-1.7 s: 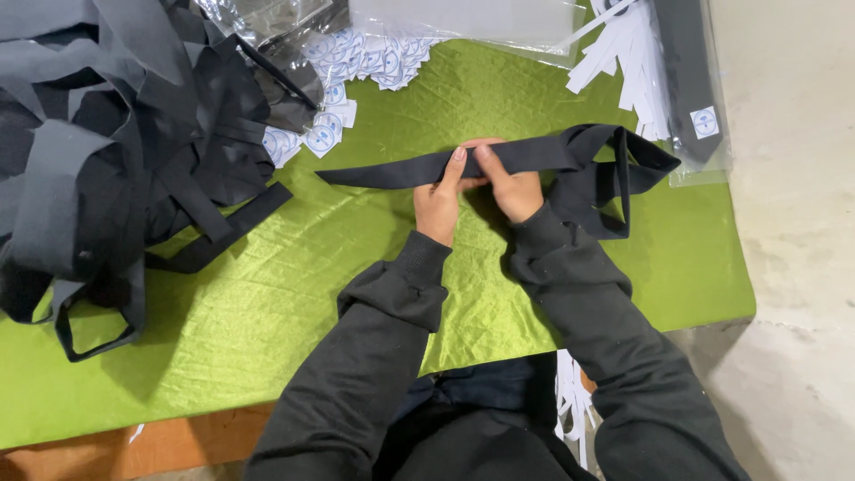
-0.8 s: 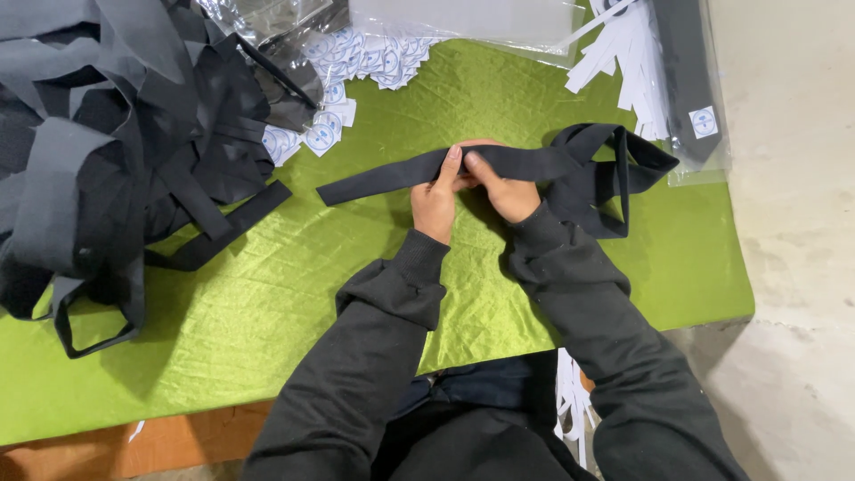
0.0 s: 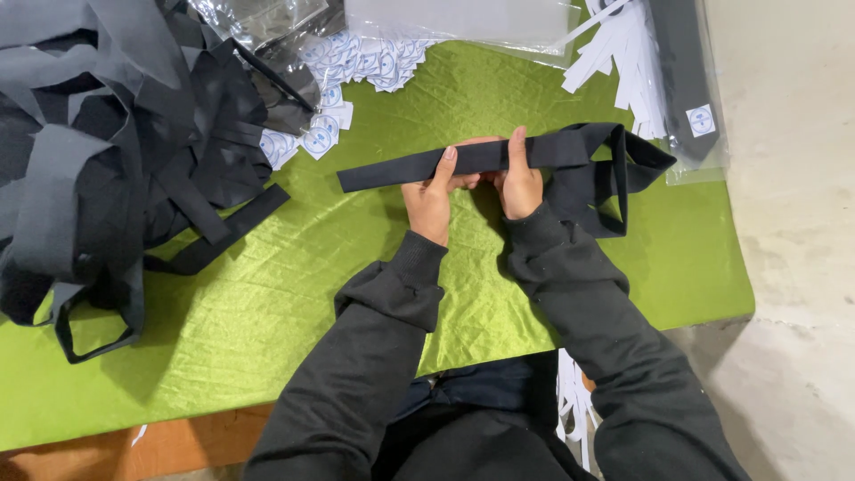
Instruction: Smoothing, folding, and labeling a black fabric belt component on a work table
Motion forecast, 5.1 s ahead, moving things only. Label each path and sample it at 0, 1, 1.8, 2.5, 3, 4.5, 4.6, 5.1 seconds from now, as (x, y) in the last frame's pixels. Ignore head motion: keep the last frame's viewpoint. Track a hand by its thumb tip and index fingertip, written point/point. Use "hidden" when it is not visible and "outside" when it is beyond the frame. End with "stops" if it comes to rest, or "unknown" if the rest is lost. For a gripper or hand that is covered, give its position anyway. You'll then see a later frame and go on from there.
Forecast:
black fabric strip with a pointed end: (548, 152) (550, 168) (550, 189) (557, 177) (562, 170) (574, 170) stops
left hand: (453, 151)/(460, 148) (448, 151)/(460, 150) (448, 153)/(465, 151) (461, 156)/(462, 152) (450, 151)/(466, 154) (443, 151)/(491, 161) (451, 151)/(498, 155) (478, 157)/(493, 157)
right hand: (518, 121)/(474, 144) (450, 161)/(451, 143) (457, 161)/(455, 145) (460, 151)/(457, 142) (500, 127)/(480, 143) (482, 136)/(473, 138) (467, 148)/(463, 147) (477, 143)/(461, 147)

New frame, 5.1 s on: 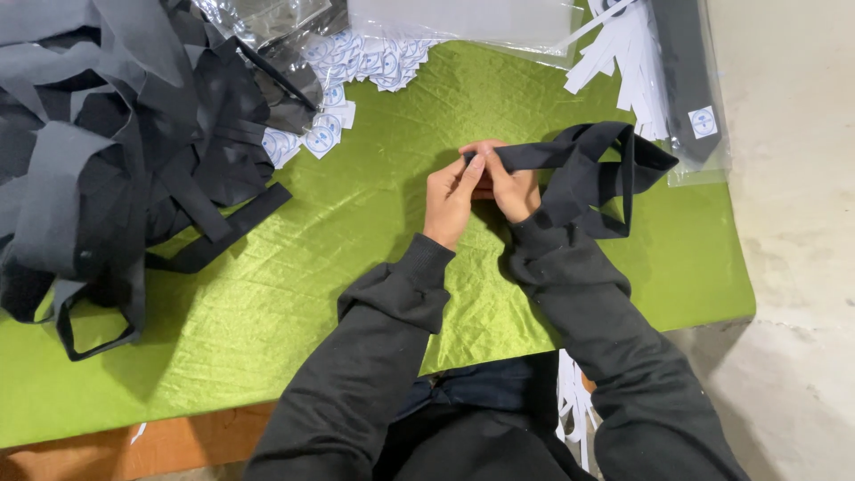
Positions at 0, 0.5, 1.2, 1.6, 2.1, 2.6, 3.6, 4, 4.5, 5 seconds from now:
black fabric strip with a pointed end: (578, 174) (523, 146) (543, 195) (503, 206) (512, 224) (387, 162) (380, 203) (415, 246) (415, 262) (422, 260)
left hand: (481, 157)/(495, 157) (334, 141)/(354, 154) (493, 215)/(492, 184) (480, 208)/(478, 170) (474, 240)/(482, 203) (283, 193)/(292, 150) (158, 223)/(178, 245) (130, 323)/(154, 315) (206, 304)/(122, 278) (167, 310)/(113, 294)
right hand: (480, 143)/(463, 147) (564, 121)/(525, 127) (502, 190)/(472, 151) (539, 180)/(501, 147) (490, 216)/(471, 172) (644, 196)/(685, 165) (666, 184)/(645, 160) (600, 208)/(593, 196) (632, 209)/(631, 188) (548, 172)/(540, 138)

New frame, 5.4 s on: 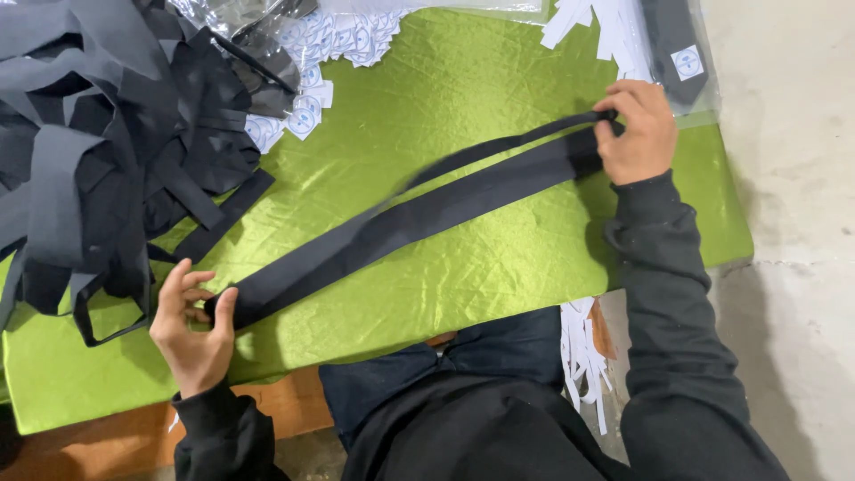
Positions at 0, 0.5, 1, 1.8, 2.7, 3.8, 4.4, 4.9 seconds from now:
black fabric strip with a pointed end: (412, 220) (435, 209) (436, 211) (440, 214) (437, 214) (427, 219) stops
left hand: (229, 288)/(189, 261) (236, 287)/(231, 278) (245, 295)/(227, 311) (241, 294)/(230, 272) (231, 292)/(212, 279) (494, 275)/(471, 220) stops
right hand: (610, 120)/(603, 115) (666, 128)/(657, 105) (640, 121)/(643, 109) (671, 117)/(703, 76) (647, 114)/(698, 72) (458, 203)/(474, 206) (535, 149)/(536, 148) (647, 131)/(634, 110)

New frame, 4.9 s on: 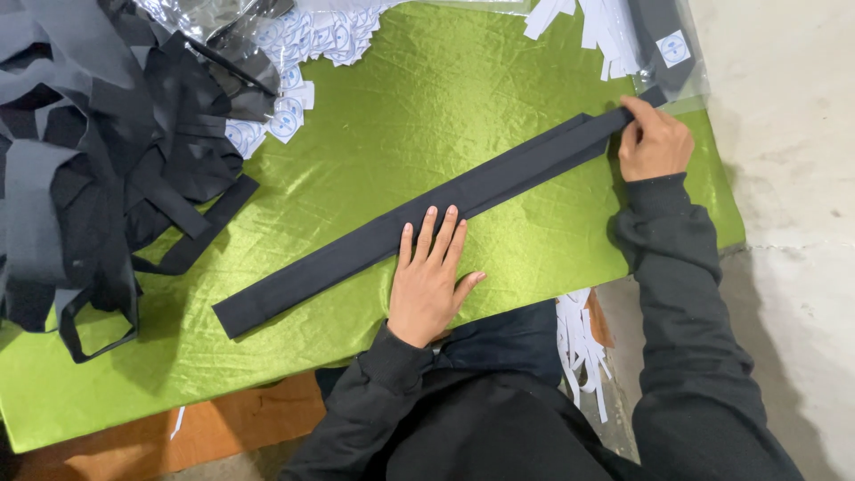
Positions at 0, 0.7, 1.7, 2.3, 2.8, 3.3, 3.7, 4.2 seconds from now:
left hand: (485, 273)/(465, 222) (493, 263)/(483, 216) (533, 250)/(518, 194) (536, 211)/(518, 162) (292, 300)/(237, 275) (523, 231)/(506, 179) (276, 319)/(221, 286) (500, 231)/(474, 175)
right hand: (637, 122)/(624, 101) (616, 160)/(601, 164) (526, 186)/(521, 145) (530, 195)/(522, 154) stops

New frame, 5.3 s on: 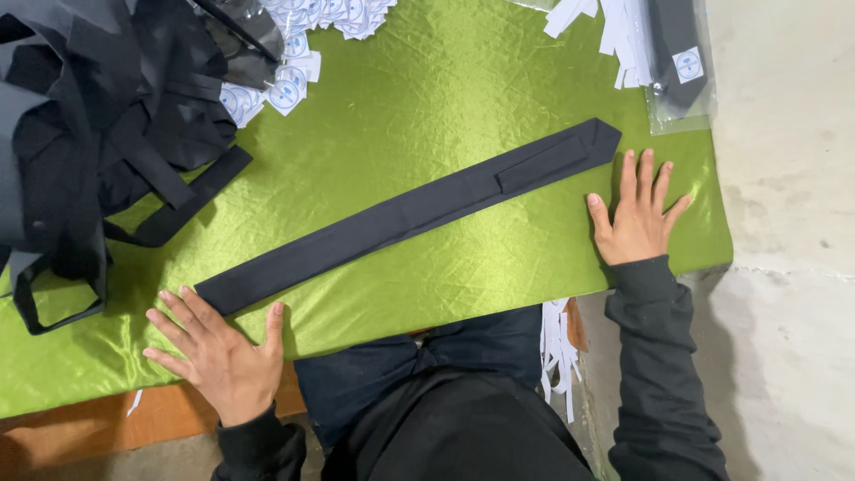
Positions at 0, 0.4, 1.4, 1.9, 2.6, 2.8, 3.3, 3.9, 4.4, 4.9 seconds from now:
left hand: (279, 304)/(177, 290) (418, 265)/(378, 208) (499, 196)/(478, 170) (519, 215)/(509, 169) (523, 228)/(511, 169) (522, 227)/(510, 168) (524, 227)/(512, 168) outside outside (541, 257)/(556, 267)
right hand: (593, 194)/(632, 152) (519, 205)/(528, 150) (518, 169)/(532, 143) (528, 162)/(534, 130) (554, 164)/(561, 120) (524, 167)/(531, 125) (526, 179)/(527, 135) stops

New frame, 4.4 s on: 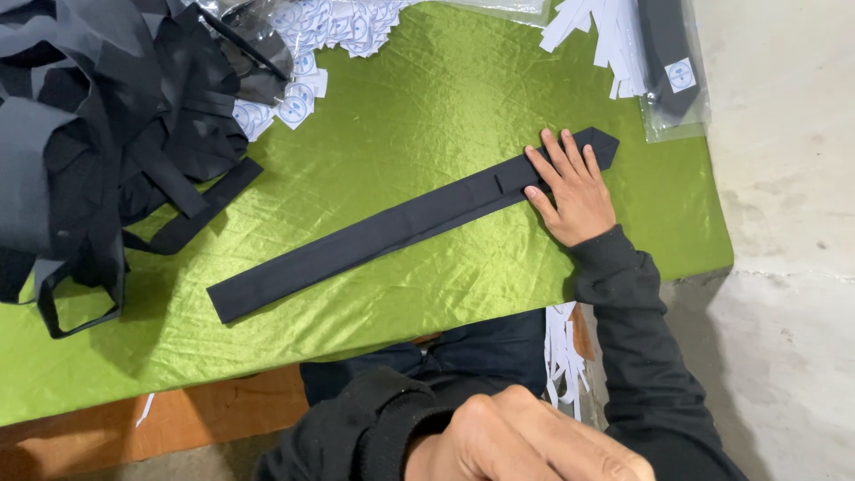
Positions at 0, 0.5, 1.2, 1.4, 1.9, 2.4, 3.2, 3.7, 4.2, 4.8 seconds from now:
black fabric strip with a pointed end: (414, 220) (414, 221) (419, 220) (414, 220) (417, 220) (415, 222) (393, 225) (418, 212) stops
left hand: outside (544, 261)/(557, 270) (536, 239)/(525, 190) (496, 238)/(487, 201) (241, 298)/(224, 307) (231, 297)/(212, 296) (197, 294)/(173, 288) (218, 255)/(200, 248) (223, 253)/(204, 245) (421, 244)/(418, 228)
right hand: (526, 189)/(526, 150) (527, 187)/(529, 146) (575, 161)/(584, 154) (569, 160)/(583, 160) (583, 152)/(587, 158) (591, 150)/(594, 156) (594, 154)/(599, 137) (608, 158)/(617, 153) (594, 162)/(608, 179) (541, 194)/(538, 187)

